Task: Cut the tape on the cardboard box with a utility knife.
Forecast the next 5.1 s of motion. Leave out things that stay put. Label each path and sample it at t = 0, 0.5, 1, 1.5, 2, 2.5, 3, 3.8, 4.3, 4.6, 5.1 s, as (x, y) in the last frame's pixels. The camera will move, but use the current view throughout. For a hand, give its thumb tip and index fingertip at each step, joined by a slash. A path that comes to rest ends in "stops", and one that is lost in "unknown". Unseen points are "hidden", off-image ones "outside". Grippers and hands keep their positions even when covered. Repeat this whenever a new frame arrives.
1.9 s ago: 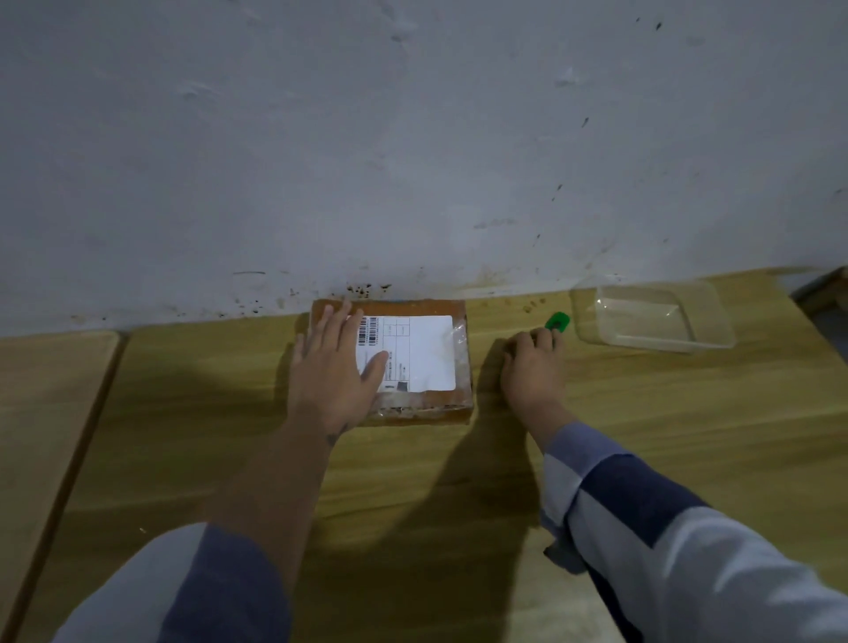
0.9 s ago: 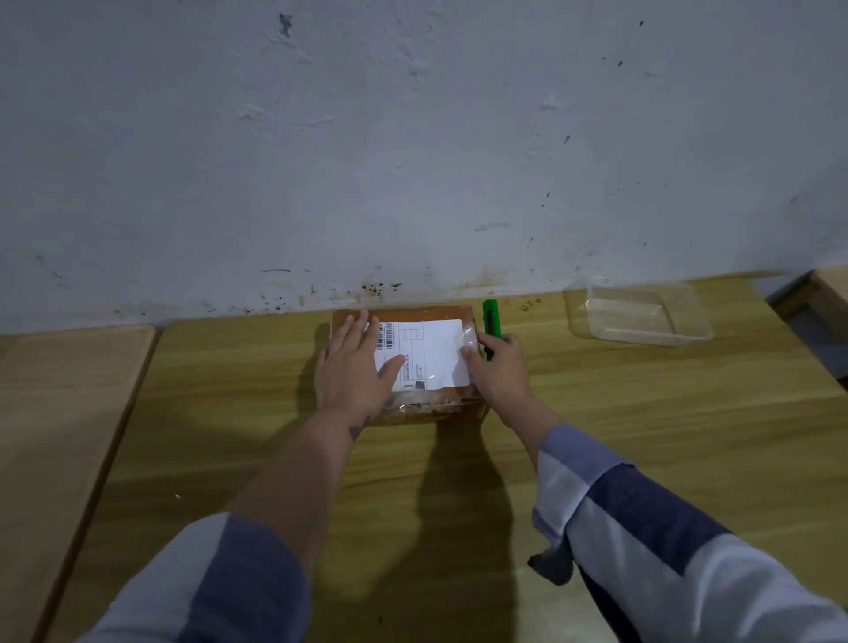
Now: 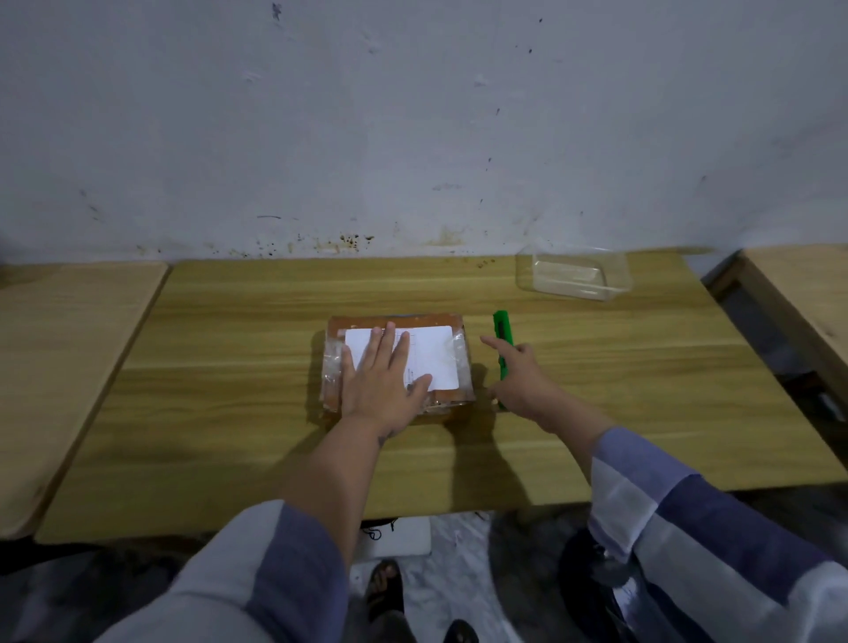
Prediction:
cardboard box with white label: (396, 366) (398, 368) (398, 368) (399, 369) (398, 371) (396, 370) (396, 371) (396, 357) (404, 326) (419, 316) (424, 318)
green utility knife: (505, 345) (501, 365) (496, 367) (488, 350) (488, 373) (495, 395) (498, 432) (492, 346) (494, 314) (489, 326) (484, 311)
left hand: (425, 367)/(403, 326) (430, 372)/(407, 328) (431, 374)/(407, 330) (441, 378)/(405, 329) (444, 380)/(406, 330) (443, 379)/(404, 329) (444, 380)/(405, 330) (406, 377)/(416, 332) (422, 372)/(419, 314) (461, 357)/(430, 306) (444, 384)/(436, 310)
right hand: (501, 387)/(486, 336) (506, 385)/(507, 346) (497, 378)/(499, 344) (495, 367)/(489, 327) (499, 392)/(486, 356) (502, 404)/(484, 378) (502, 450)/(493, 400) (451, 368)/(462, 347) (475, 335)/(502, 297) (488, 341)/(501, 306) (484, 333)/(482, 322)

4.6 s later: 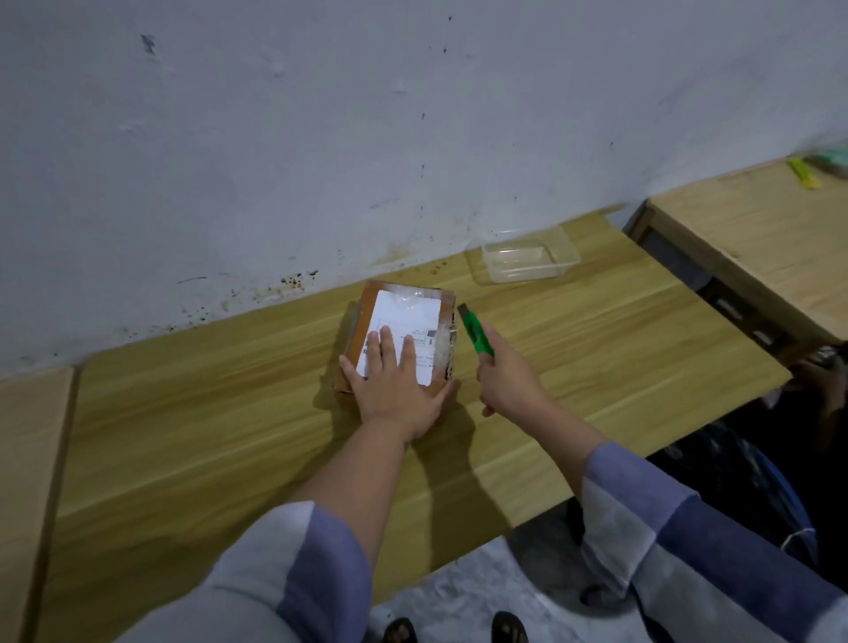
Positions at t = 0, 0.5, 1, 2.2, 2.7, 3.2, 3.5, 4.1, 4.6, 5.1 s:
cardboard box with white label: (400, 345) (408, 345) (407, 348) (408, 340) (410, 341) (419, 334) stops
green utility knife: (480, 338) (472, 325) (459, 341) (495, 398) (502, 423) (492, 416) (491, 411) (463, 433) (486, 431) (533, 390)
left hand: (459, 376)/(407, 331) (452, 409)/(416, 333) (437, 399)/(417, 336) (459, 385)/(418, 332) (421, 399)/(414, 338) (441, 394)/(428, 334) (435, 397)/(428, 336) (433, 399)/(427, 338) (434, 401)/(428, 337) (445, 361)/(424, 324)
right hand: (484, 353)/(483, 313) (480, 347)/(470, 334) (460, 372)/(456, 361) (502, 404)/(504, 399) (498, 424)/(507, 403) (489, 415)/(504, 384) (489, 407)/(502, 378) (460, 435)/(471, 398) (486, 428)/(482, 398) (533, 384)/(514, 381)

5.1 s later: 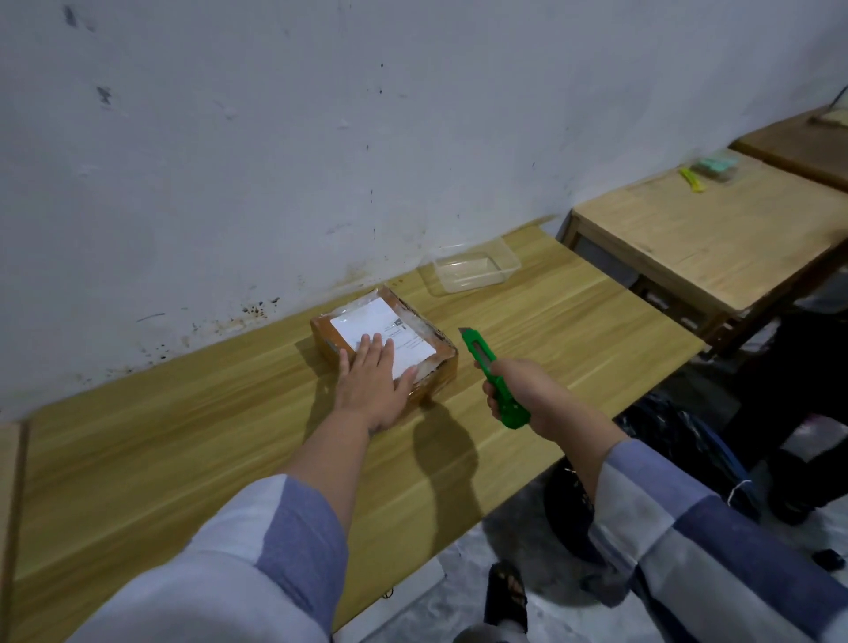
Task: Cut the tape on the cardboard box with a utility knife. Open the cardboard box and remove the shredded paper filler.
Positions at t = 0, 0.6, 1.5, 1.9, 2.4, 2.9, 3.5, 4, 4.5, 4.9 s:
cardboard box with white label: (384, 346) (391, 345) (387, 346) (366, 369) (372, 411) stops
green utility knife: (493, 377) (445, 304) (429, 311) stops
left hand: (411, 363)/(388, 333) (401, 332)/(370, 307) (399, 336)/(372, 314) (385, 358)/(353, 336) (368, 440)/(284, 414) (369, 462)/(284, 433) (369, 464)/(305, 431) (324, 450)/(291, 429) (341, 450)/(288, 428) (353, 457)/(283, 436)
right hand: (492, 370)/(476, 372) (438, 302)/(443, 293) (379, 290)/(368, 291) (418, 330)/(408, 322) (426, 395)/(427, 381) (388, 447)/(382, 436) (386, 442)/(376, 433) (383, 437)/(379, 435) (389, 441)/(377, 435) (387, 424)/(375, 423)

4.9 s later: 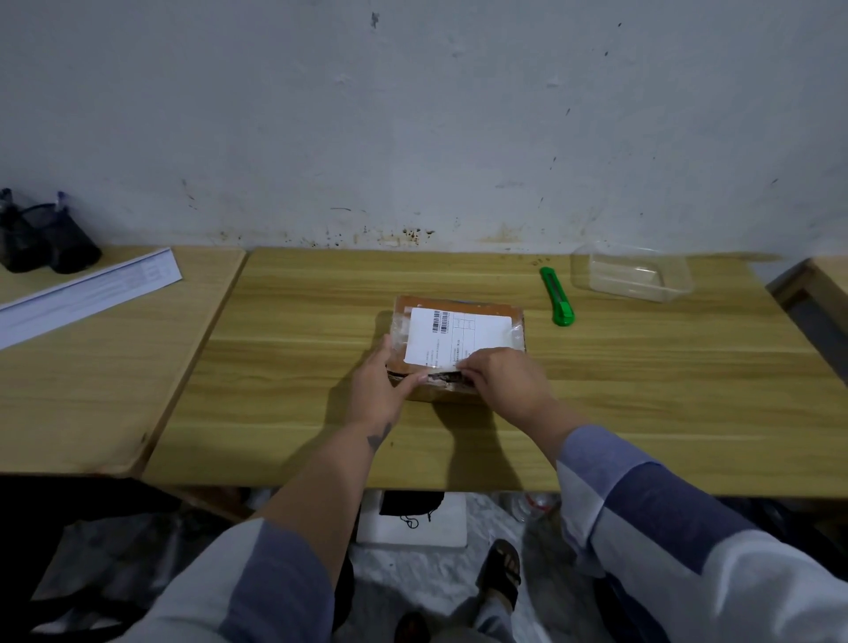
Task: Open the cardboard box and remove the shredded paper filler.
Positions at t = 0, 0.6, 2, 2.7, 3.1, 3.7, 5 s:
cardboard box with white label: (456, 347) (457, 348) (463, 347) (466, 348) (459, 339) (460, 319) (454, 322)
left hand: (427, 374)/(384, 331) (427, 364)/(387, 324) (487, 360)/(497, 341) (428, 361)/(413, 323) (427, 294)/(409, 260) (422, 242)/(404, 201) (436, 372)/(450, 306)
right hand: (465, 362)/(458, 359) (490, 381)/(491, 366) (525, 383)/(534, 352) (534, 358)/(529, 334) (532, 297)/(526, 287) (506, 244)/(511, 210) (471, 360)/(459, 305)

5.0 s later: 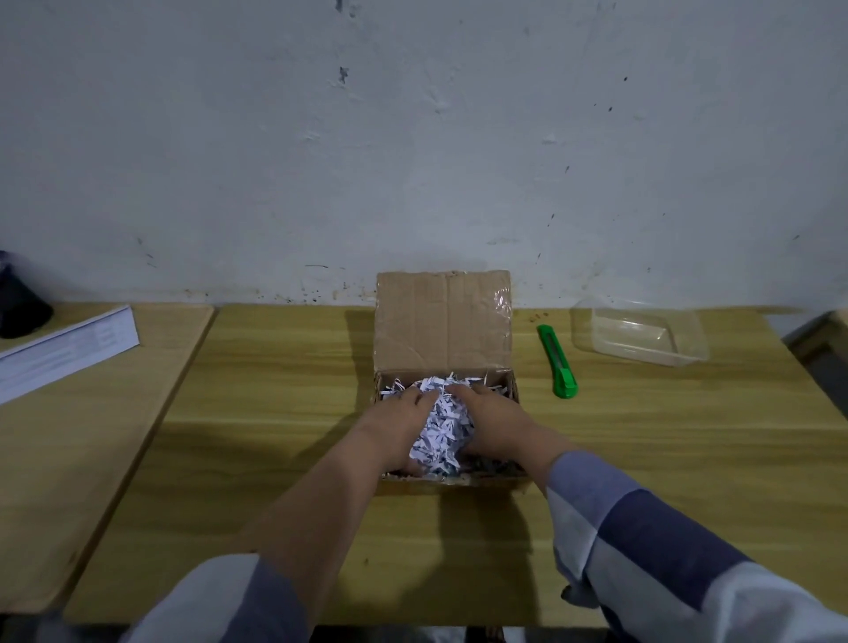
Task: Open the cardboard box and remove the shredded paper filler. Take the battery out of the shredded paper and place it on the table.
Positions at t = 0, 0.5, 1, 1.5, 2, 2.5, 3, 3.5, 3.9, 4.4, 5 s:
bunch of white shredded paper: (441, 424) (443, 422) (533, 394) (666, 450) (681, 471) (663, 469) (671, 480) (660, 477) (663, 481) (694, 476) (671, 471)
mint green battery pack: hidden hidden hidden hidden hidden hidden hidden (681, 431) (701, 430) (732, 439) (687, 384)
left hand: (420, 466)/(437, 383) (413, 451)/(437, 383) (509, 426)/(538, 345) (665, 479)/(688, 409) (704, 500)/(700, 429) (667, 483)/(644, 457) (685, 476)/(664, 438) (672, 484)/(654, 446) (671, 483)/(649, 446) (729, 423)/(671, 390) (649, 424)/(650, 386)
right hand: (461, 451)/(448, 381) (461, 439)/(450, 385) (571, 416)/(560, 350) (724, 479)/(704, 416) (747, 489)/(717, 431) (770, 481)/(745, 467) (735, 439)/(711, 421) (677, 435)/(673, 422) (682, 451)/(687, 429) (715, 396)/(708, 379) (740, 439)/(714, 431)

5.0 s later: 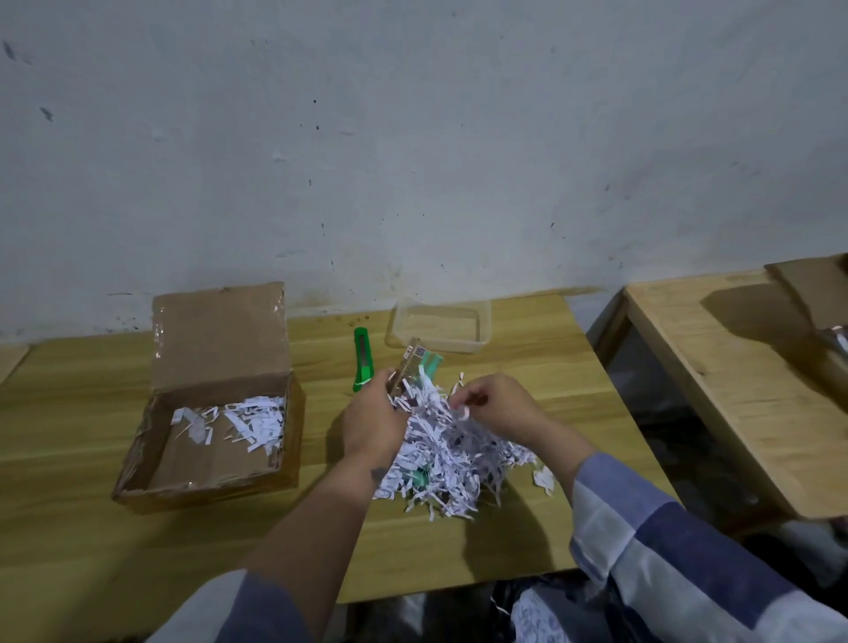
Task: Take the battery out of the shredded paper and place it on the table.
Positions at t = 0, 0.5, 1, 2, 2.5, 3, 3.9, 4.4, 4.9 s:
mint green battery pack: (419, 365) (444, 375) (504, 338) (498, 357) stops
mint green battery pack: (420, 479) (420, 479) (420, 479) (420, 479) (420, 479) (423, 473) (412, 458) (428, 413) (429, 415)
left hand: (397, 406)/(399, 371) (442, 416)/(434, 376) (436, 412)/(435, 394) (434, 420)/(439, 404) (412, 451)/(407, 417) (398, 445)/(400, 432) (393, 456)/(396, 432) (391, 454)/(400, 422) (422, 431)/(415, 382)
right hand: (470, 409)/(448, 404) (450, 372)/(440, 361) (515, 323)/(519, 315) (502, 348)/(515, 328) (430, 414)/(420, 416) (416, 481)/(417, 449) (411, 471)/(413, 434) (422, 428)/(431, 398) (433, 436)/(424, 403)

